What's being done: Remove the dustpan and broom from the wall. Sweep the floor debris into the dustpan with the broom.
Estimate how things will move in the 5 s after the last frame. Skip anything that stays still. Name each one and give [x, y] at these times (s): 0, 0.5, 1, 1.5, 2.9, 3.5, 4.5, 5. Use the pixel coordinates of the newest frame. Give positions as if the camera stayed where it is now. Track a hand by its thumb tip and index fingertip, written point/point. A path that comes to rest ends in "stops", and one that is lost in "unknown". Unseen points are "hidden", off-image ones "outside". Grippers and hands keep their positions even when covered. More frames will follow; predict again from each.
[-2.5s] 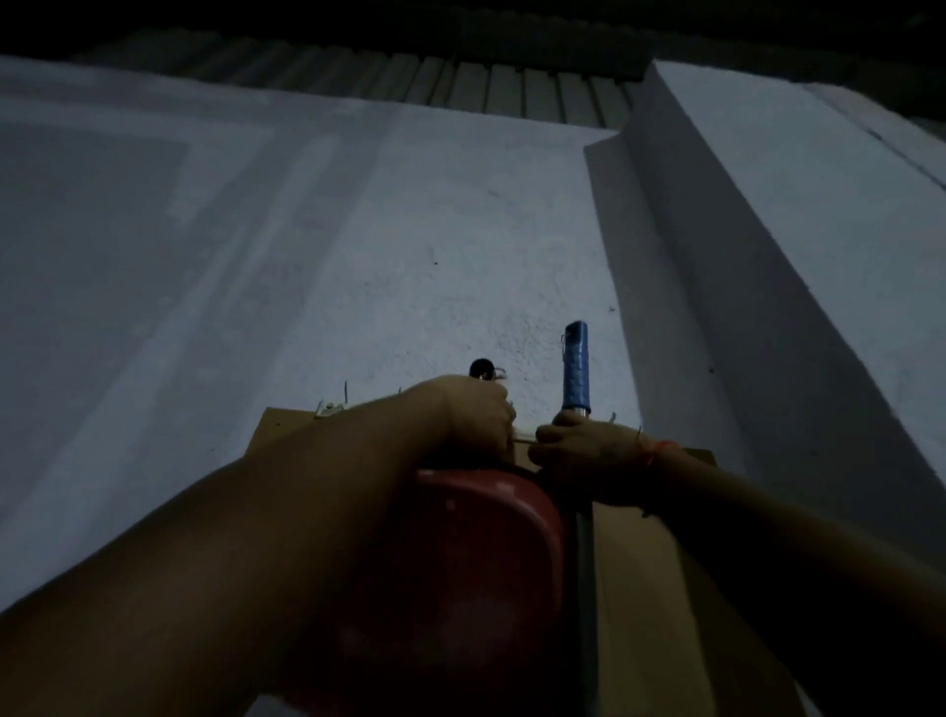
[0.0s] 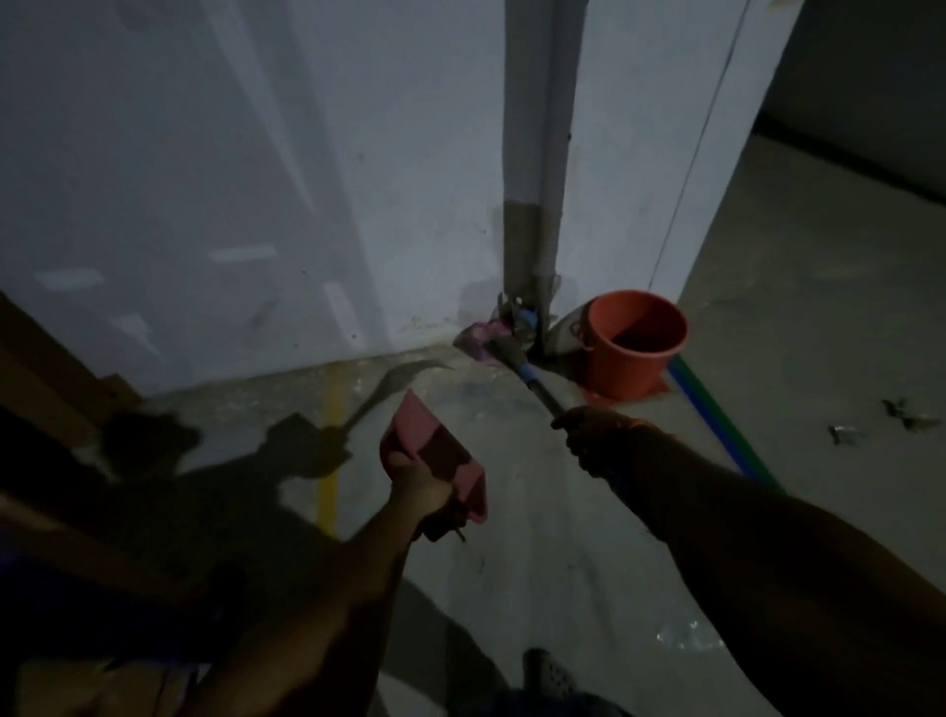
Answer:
red plastic dustpan: [433, 458] [383, 650] outside outside outside outside [747, 701] [886, 584]
grass broom with blue handle: [544, 393] [536, 618] outside outside outside outside outside outside
left hand: [461, 475]/[419, 457] [395, 701]/[416, 670] outside outside outside outside outside [848, 632]/[867, 639]
right hand: [582, 449]/[559, 432] [548, 686]/[527, 656] outside outside outside outside outside outside

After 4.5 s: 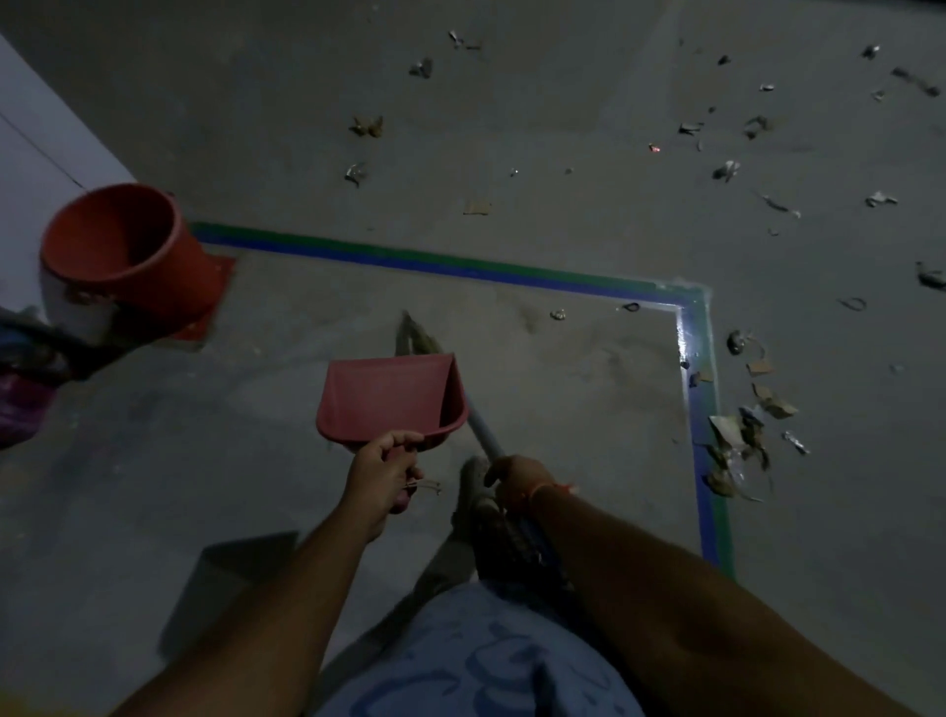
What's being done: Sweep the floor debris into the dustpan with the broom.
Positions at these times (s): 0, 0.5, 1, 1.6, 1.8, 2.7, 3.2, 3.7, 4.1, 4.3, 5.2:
red plastic dustpan: [392, 399] [385, 249] [293, 156] [246, 105] [252, 89] [254, 5] outside outside outside outside outside
grass broom with blue handle: [480, 429] [583, 303] [392, 187] [398, 147] [418, 113] [391, 52] outside outside outside outside outside
twisted brown scrap: [367, 127] [367, 127] [367, 127] [367, 127] [367, 127] [367, 127] [367, 127] outside [632, 165] stops
left hand: [409, 459]/[421, 447] [398, 296]/[406, 289] [313, 203]/[320, 187] [259, 139]/[265, 132] [264, 121]/[269, 114] [264, 35]/[268, 27] outside outside outside outside outside
right hand: [501, 490]/[491, 481] [539, 340]/[541, 347] [413, 235]/[406, 231] [389, 177]/[393, 185] [395, 148]/[398, 154] [367, 82]/[368, 88] [306, 24]/[301, 30] outside outside outside outside

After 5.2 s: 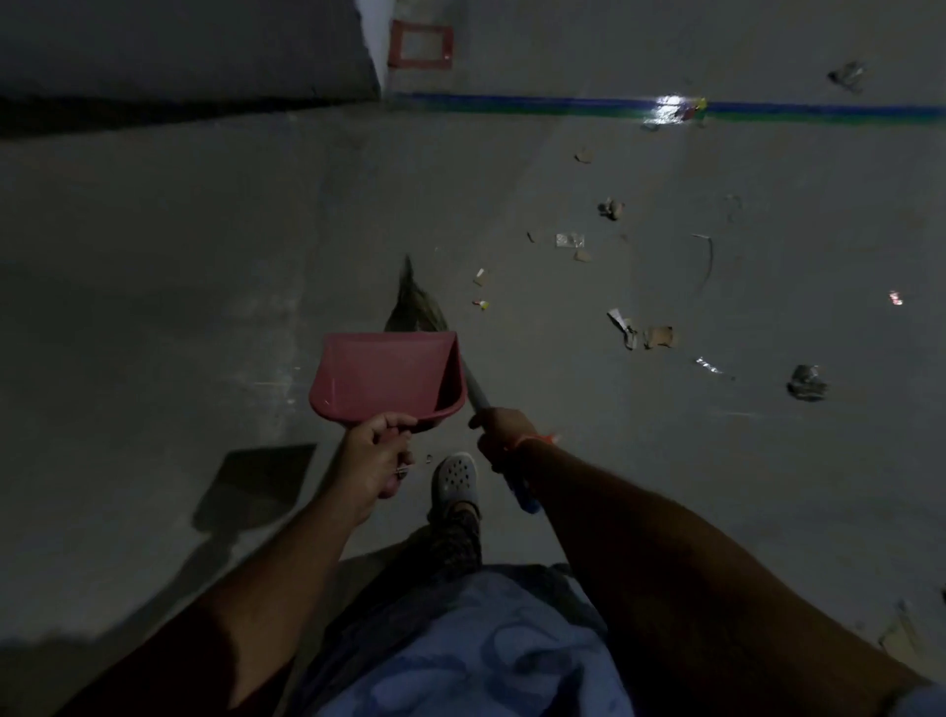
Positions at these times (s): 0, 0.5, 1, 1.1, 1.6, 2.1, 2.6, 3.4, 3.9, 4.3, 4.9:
red plastic dustpan: [389, 378] [444, 348] [552, 369] [559, 365] [526, 304] [433, 223] [445, 187] [548, 67] [555, 20] outside outside
grass broom with blue handle: [471, 387] [635, 390] [691, 388] [665, 394] [675, 339] [493, 271] [651, 220] [644, 154] [662, 91] [588, 46] outside
left hand: [405, 441]/[415, 429] [450, 406]/[462, 397] [555, 428]/[570, 421] [561, 425]/[577, 417] [532, 364]/[544, 354] [444, 272]/[454, 265] [452, 235]/[461, 228] [540, 116]/[552, 107] [544, 71]/[558, 60] [508, 6]/outside outside
right hand: [486, 442]/[475, 426] [606, 443]/[603, 430] [675, 485]/[664, 460] [673, 484]/[655, 459] [649, 420]/[642, 403] [526, 312]/[508, 309] [594, 264]/[591, 264] [627, 200]/[619, 203] [630, 151]/[627, 151] [588, 93]/[579, 96] [584, 22]/[582, 28]

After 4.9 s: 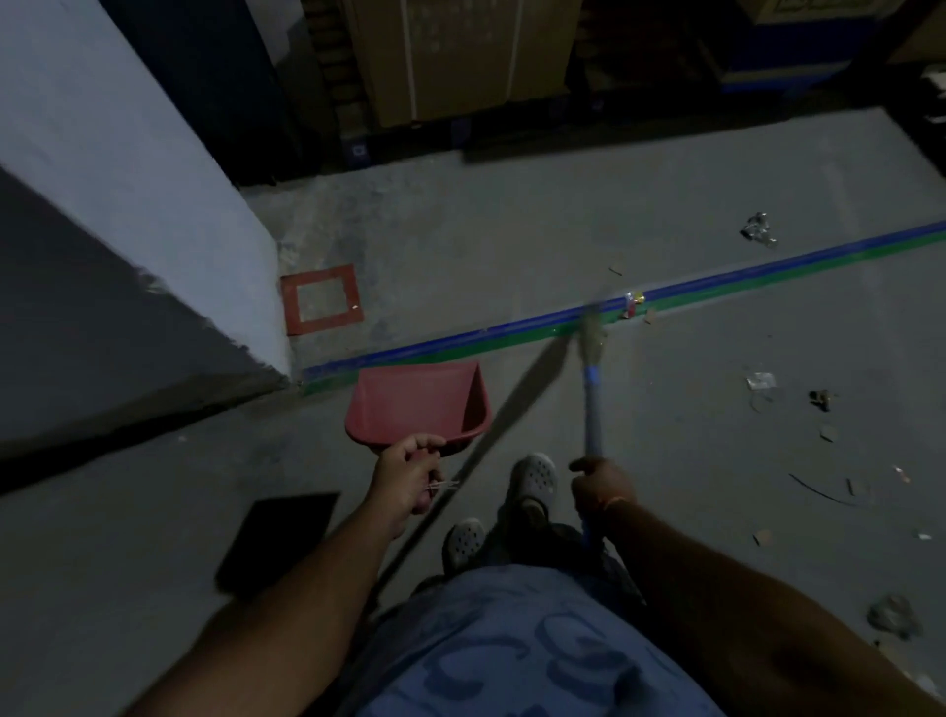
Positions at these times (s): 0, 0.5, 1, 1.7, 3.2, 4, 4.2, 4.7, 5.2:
red plastic dustpan: [418, 405] [492, 306] [571, 231] [602, 134] [805, 66] [779, 114] [773, 121] [817, 178] [880, 312]
grass broom with blue handle: [593, 414] [640, 364] [671, 288] [735, 247] [912, 201] [832, 259] [824, 252] [796, 314] [933, 480]
crumpled silver foil: [758, 229] [758, 229] [758, 229] [758, 229] outside [921, 520] stops
left hand: [433, 465]/[444, 451] [486, 360]/[500, 350] [553, 276]/[568, 272] [581, 170]/[594, 168] [773, 91]/[788, 91] [737, 137]/[753, 139] [730, 145]/[747, 148] [766, 201]/[784, 204] [826, 329]/[845, 335]
right hand: [577, 487]/[569, 471] [617, 412]/[607, 410] [645, 349]/[639, 340] [674, 257]/[670, 264] [854, 190]/[846, 202] [778, 259]/[767, 264] [762, 265]/[756, 260] [756, 335]/[750, 333] [840, 494]/[829, 482]

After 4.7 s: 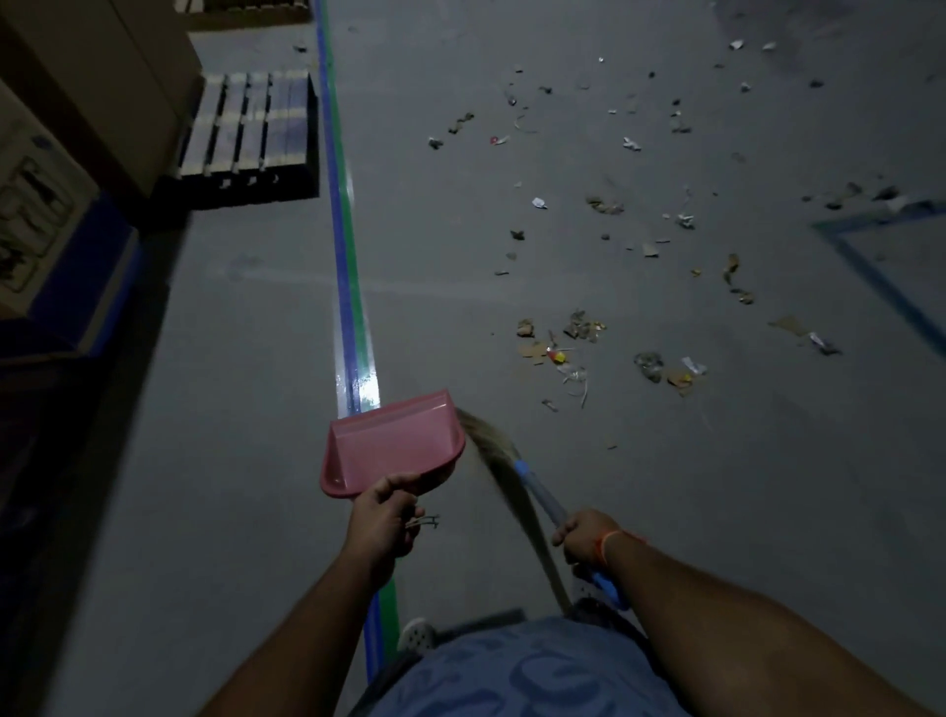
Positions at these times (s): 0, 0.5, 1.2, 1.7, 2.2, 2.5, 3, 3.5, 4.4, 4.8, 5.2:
red plastic dustpan: [393, 445] [563, 432] [612, 399] [593, 322] [587, 286] [627, 277] [698, 290] [764, 353] [935, 390] outside outside
grass broom with blue handle: [538, 489] [699, 428] [765, 396] [639, 359] [715, 285] [689, 298] [740, 277] [783, 353] outside outside outside
crumpled grey wad: [649, 365] [649, 365] [689, 294] [746, 192] [656, 250] stops
crumpled silver foil: [582, 327] [582, 327] [582, 327] [582, 327] [734, 204] [693, 274] stops
left hand: [409, 508]/[419, 490] [582, 489]/[587, 471] [628, 455]/[635, 442] [605, 367]/[612, 358] [598, 323]/[605, 317] [640, 316]/[647, 308] [725, 328]/[726, 317] [799, 396]/[796, 381] outside outside outside
right hand: [570, 550]/[560, 547] [731, 514]/[713, 513] [759, 462]/[746, 460] [678, 396]/[653, 397] [700, 330]/[690, 332] [721, 358]/[699, 353] [741, 306]/[734, 316] [846, 402]/[820, 402] outside outside outside

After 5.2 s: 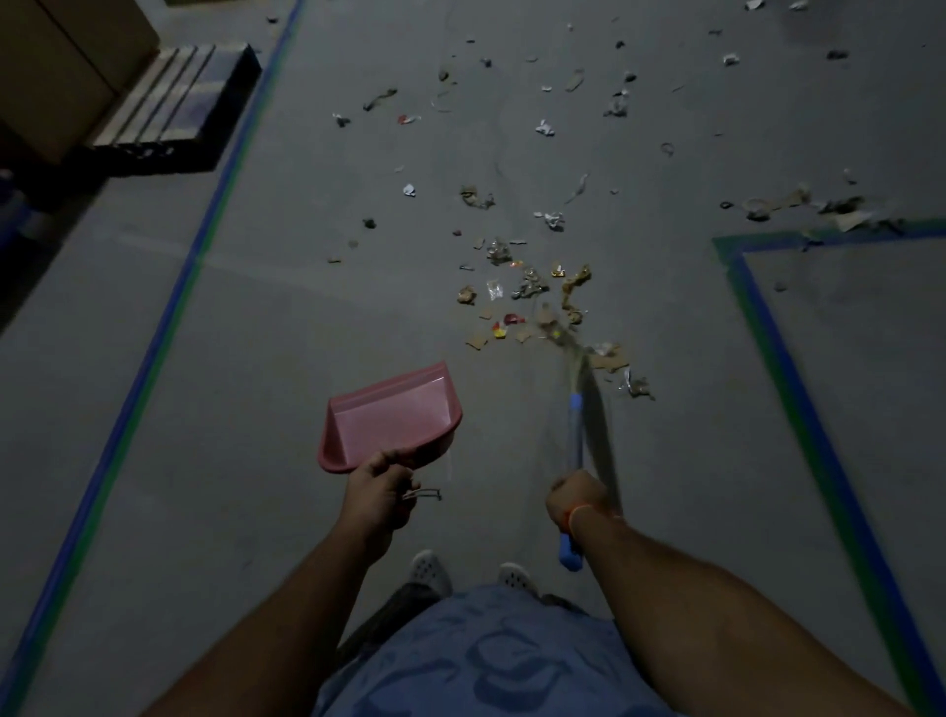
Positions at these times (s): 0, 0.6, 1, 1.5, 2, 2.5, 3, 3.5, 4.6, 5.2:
red plastic dustpan: [390, 420] [414, 350] [421, 308] [488, 283] [594, 306] [652, 314] [581, 292] [470, 268] [496, 168] [474, 155]
grass broom with blue handle: [575, 421] [493, 393] [558, 324] [575, 344] [719, 327] [766, 395] [676, 312] [536, 303] [540, 214] [597, 163]
crumpled grey wad: [498, 253] [498, 253] [498, 253] [498, 253] [498, 253] [498, 253] [498, 253] [498, 253] [498, 253] [580, 86]
twisted brown scrap: [573, 293] [573, 293] [560, 241] [627, 280] stops
left hand: [405, 481]/[414, 464] [421, 402]/[431, 389] [426, 355]/[436, 344] [491, 329]/[503, 318] [604, 355]/[613, 342] [662, 365]/[671, 354] [595, 338]/[606, 329] [489, 310]/[496, 301] [513, 200]/[518, 191] [493, 184]/[497, 177]
right hand: [556, 489]/[558, 492] [524, 448]/[507, 447] [545, 380]/[541, 378] [601, 403]/[584, 400] [743, 404]/[719, 402] [788, 457]/[783, 466] [706, 387]/[688, 384] [570, 337]/[556, 336] [570, 239]/[557, 246] [576, 205]/[572, 212]

